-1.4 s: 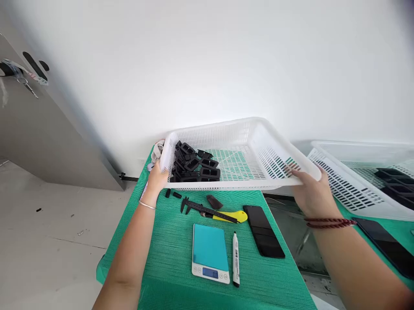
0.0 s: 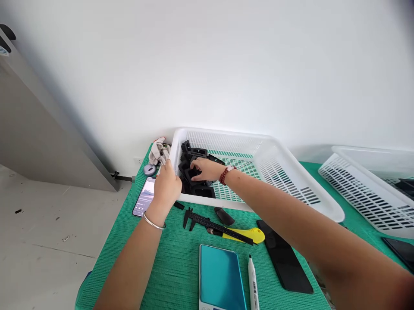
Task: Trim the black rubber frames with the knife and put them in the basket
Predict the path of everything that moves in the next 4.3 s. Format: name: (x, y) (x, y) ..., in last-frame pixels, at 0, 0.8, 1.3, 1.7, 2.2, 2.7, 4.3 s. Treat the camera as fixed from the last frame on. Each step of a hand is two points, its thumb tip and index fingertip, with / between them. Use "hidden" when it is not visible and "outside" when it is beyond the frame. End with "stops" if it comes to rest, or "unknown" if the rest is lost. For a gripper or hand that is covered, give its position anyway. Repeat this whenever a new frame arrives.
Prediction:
left hand: (173, 175)/(170, 160) (185, 170)/(184, 161) (213, 168)/(218, 165) (216, 163)/(216, 157) stops
right hand: (192, 178)/(190, 168) (213, 162)/(209, 160) (216, 172)/(216, 168) (220, 159)/(221, 155) (221, 165)/(222, 164) stops

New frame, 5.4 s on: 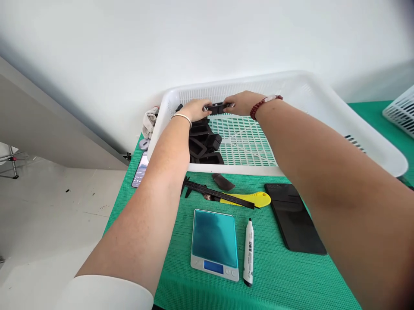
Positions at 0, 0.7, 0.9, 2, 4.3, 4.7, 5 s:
black rubber frame: (218, 108) (244, 104) (223, 228) (210, 242) (181, 199) (177, 193) (175, 192)
yellow utility knife: (245, 201) (245, 201) (245, 201) (245, 201) (319, 235) (234, 208) (249, 196)
left hand: (209, 114)/(211, 107) (218, 137)/(225, 120) (200, 239)/(212, 232) (159, 198)/(162, 203) (177, 187)/(189, 187) (176, 184)/(177, 179) unknown
right hand: (225, 110)/(227, 103) (268, 121)/(248, 119) (251, 250)/(227, 236) (283, 222)/(282, 221) (324, 261)/(309, 224) (226, 211)/(230, 205) (243, 199)/(248, 196)

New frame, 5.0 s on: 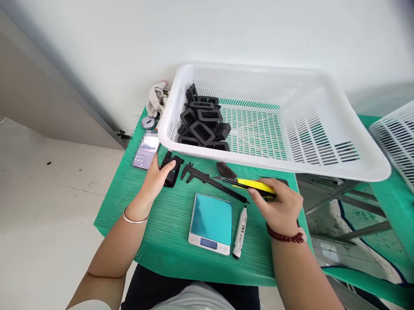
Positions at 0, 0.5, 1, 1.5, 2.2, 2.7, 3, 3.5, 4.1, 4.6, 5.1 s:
black rubber frame: (182, 174) (178, 172) (175, 170) (171, 172) (182, 172) (186, 174) (187, 177) (188, 182) (188, 183) (187, 184) (184, 180)
yellow utility knife: (252, 185) (243, 190) (243, 188) (243, 189) (244, 189) (226, 199) (232, 193) (229, 193) (220, 201) (238, 186) (226, 198)
right hand: (248, 187)/(253, 184) (240, 191)/(246, 187) (239, 190)/(246, 187) (238, 191)/(244, 187) (239, 190)/(243, 186) (226, 201)/(225, 195) (229, 196)/(229, 190) (229, 197)/(228, 192) (223, 203)/(222, 196) (235, 190)/(237, 185) (224, 200)/(225, 194)

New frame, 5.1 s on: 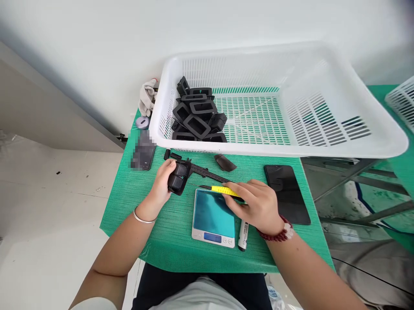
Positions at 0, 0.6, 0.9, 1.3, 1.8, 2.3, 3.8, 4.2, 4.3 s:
black rubber frame: (179, 177) (179, 177) (180, 178) (180, 179) (180, 179) (179, 179) (175, 171) stops
yellow utility knife: (224, 191) (217, 197) (216, 198) (215, 200) (229, 184) (243, 176) (222, 191) (225, 186) (223, 187)
left hand: (175, 161)/(178, 165) (176, 161)/(179, 166) (178, 162)/(179, 167) (178, 162)/(179, 167) (178, 163)/(179, 168) (178, 162)/(179, 168) (171, 157)/(171, 162) stops
right hand: (223, 193)/(223, 188) (219, 197)/(218, 190) (221, 195)/(221, 189) (219, 199)/(218, 192) (228, 187)/(228, 181) (237, 181)/(237, 176) (221, 193)/(222, 186) (225, 188)/(226, 184) (224, 189)/(225, 184)

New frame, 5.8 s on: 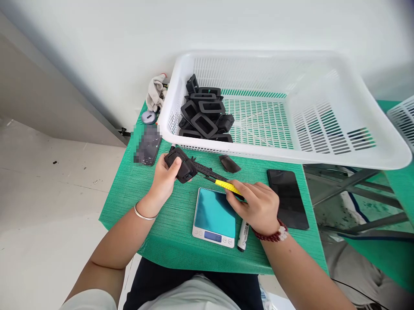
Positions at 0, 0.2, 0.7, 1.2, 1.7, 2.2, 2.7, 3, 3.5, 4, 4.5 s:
black rubber frame: (181, 164) (181, 165) (182, 166) (182, 166) (182, 166) (182, 166) (182, 167) (181, 166) (180, 166) (180, 170) (183, 176)
yellow utility knife: (228, 186) (225, 189) (229, 185) (226, 189) (227, 188) (227, 188) (226, 189) (225, 188) (224, 191) stops
left hand: (181, 157)/(176, 158) (180, 156)/(176, 158) (177, 155)/(178, 159) (177, 155)/(179, 159) (177, 155)/(178, 159) (177, 155)/(178, 159) (176, 154)/(178, 159) (176, 154)/(177, 159) (177, 154)/(176, 159) (177, 154)/(180, 159) (186, 161)/(186, 163)
right hand: (228, 190)/(227, 183) (227, 190)/(226, 184) (230, 188)/(232, 183) (226, 191)/(228, 186) (226, 191)/(229, 186) (225, 190)/(228, 186) (226, 192)/(229, 187) (225, 192)/(228, 187) (226, 193)/(227, 187) (221, 196)/(223, 192) (223, 194)/(225, 190)

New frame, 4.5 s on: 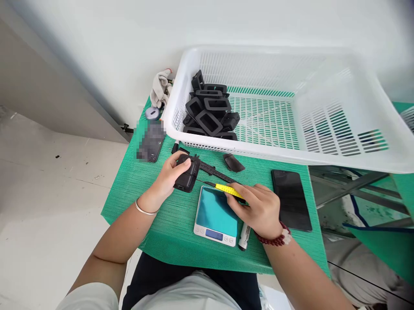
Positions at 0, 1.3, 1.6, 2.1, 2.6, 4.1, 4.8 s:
black rubber frame: (187, 173) (184, 163) (184, 163) (183, 163) (185, 168) (191, 174) (194, 181)
left hand: (191, 158)/(190, 160) (179, 150)/(180, 158) (178, 151)/(181, 158) (176, 149)/(180, 158) (182, 153)/(184, 158) (193, 159)/(194, 166) (197, 163)/(199, 173)

